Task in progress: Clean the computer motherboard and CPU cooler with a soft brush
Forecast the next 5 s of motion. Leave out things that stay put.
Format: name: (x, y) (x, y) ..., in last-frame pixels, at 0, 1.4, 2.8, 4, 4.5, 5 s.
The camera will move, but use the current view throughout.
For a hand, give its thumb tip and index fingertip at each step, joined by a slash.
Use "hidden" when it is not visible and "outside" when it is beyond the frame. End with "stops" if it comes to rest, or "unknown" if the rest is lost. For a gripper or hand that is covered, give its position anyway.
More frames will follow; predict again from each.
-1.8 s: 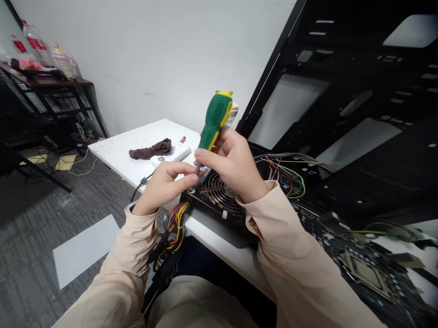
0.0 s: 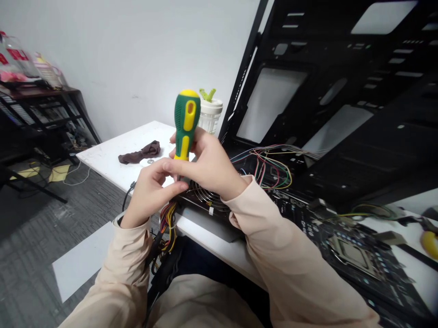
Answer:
green and yellow screwdriver: (184, 139) (175, 142) (182, 144) (178, 145) (171, 143) (169, 141)
left hand: (190, 181)/(183, 176) (188, 180)/(176, 185) (184, 181)/(186, 187) (182, 176)/(184, 176) (183, 176)/(189, 181) (184, 175)/(186, 174)
right hand: (160, 164)/(171, 145) (164, 166)/(166, 142) (165, 166)/(167, 141) (162, 169)/(168, 149) (170, 163)/(161, 138) (168, 167)/(168, 146)

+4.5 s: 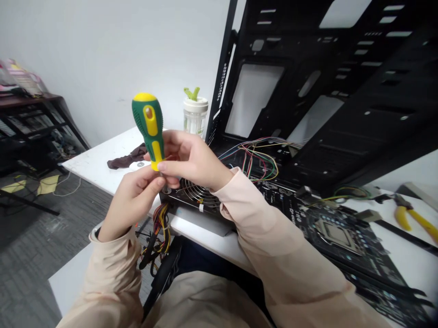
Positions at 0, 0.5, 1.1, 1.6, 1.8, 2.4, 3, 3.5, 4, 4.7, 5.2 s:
green and yellow screwdriver: (154, 146) (152, 144) (162, 143) (163, 142) (162, 141) (160, 141) (157, 141) (163, 139) (158, 141) stops
left hand: (170, 177)/(176, 181) (171, 176)/(173, 175) (171, 176)/(178, 182) (175, 175)/(171, 177) (172, 174)/(170, 181) (171, 178)/(179, 183) (169, 175)/(168, 181) (170, 176)/(177, 183) (171, 176)/(178, 184) (170, 176)/(170, 178) (168, 176)/(168, 185)
right hand: (154, 166)/(144, 142) (152, 169)/(151, 149) (155, 164)/(146, 137) (151, 166)/(149, 148) (148, 168)/(147, 150) (157, 154)/(144, 134) (150, 159)/(144, 131) (155, 163)/(143, 132) (148, 164)/(143, 144) (148, 165)/(146, 147) (149, 161)/(144, 144)

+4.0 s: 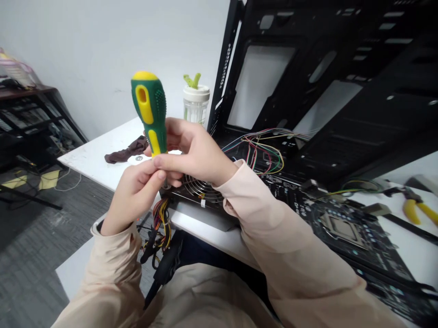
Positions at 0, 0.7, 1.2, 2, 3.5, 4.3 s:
left hand: (171, 170)/(178, 178) (169, 170)/(169, 172) (167, 170)/(167, 179) (166, 172)/(170, 181) (167, 172)/(169, 177) (165, 174)/(168, 183)
right hand: (144, 157)/(139, 134) (144, 157)/(141, 138) (145, 153)/(140, 134) (150, 156)/(149, 147) (153, 165)/(145, 148) (151, 167)/(152, 151)

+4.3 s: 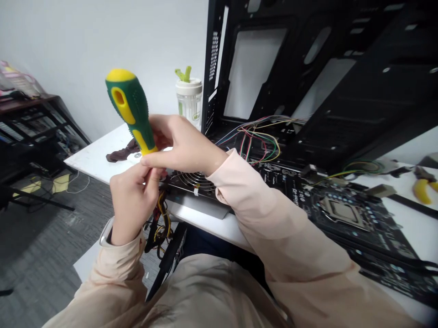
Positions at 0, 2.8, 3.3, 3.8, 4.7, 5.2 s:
green and yellow screwdriver: (140, 129) outside outside outside stops
black-handled soft brush: (417, 207) (417, 207) (417, 207) (417, 207) outside outside
right hand: (143, 159)/(142, 145) outside outside outside outside outside/(432, 195)

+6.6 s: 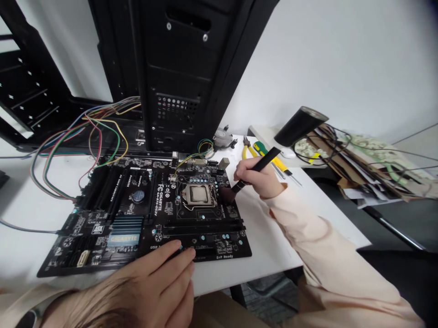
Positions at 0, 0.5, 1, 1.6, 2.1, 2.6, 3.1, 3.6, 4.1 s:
black-handled soft brush: (252, 174) (253, 175) (255, 171) (260, 172) (256, 179) (252, 173) (255, 168) (245, 166) (248, 168)
left hand: (190, 299)/(192, 286) (190, 296)/(192, 287) (191, 294)/(192, 288) (187, 287)/(196, 288) (187, 289)/(199, 262) stops
right hand: (237, 174)/(242, 181) (237, 176)/(244, 182) (242, 164)/(248, 173) (241, 169)/(256, 177) (238, 179)/(251, 183) (233, 171)/(246, 179) (237, 165)/(248, 173) (229, 163)/(241, 173) (235, 166)/(244, 173)

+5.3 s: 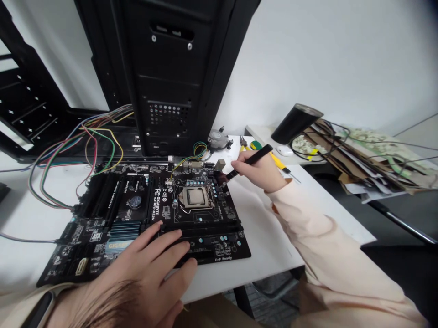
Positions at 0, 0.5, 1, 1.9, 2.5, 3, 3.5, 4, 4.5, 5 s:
black-handled soft brush: (245, 165) (245, 163) (253, 165) (244, 170) (249, 170) (246, 172) (222, 177) (231, 173) (243, 174) (253, 172)
right hand: (232, 162)/(240, 171) (233, 159)/(236, 165) (239, 163)/(248, 171) (231, 168)/(234, 176) (239, 171)/(246, 178) (231, 170)/(232, 172) (211, 179)/(211, 179) (223, 172)/(224, 176) (226, 173)/(227, 176) (239, 171)/(241, 178)

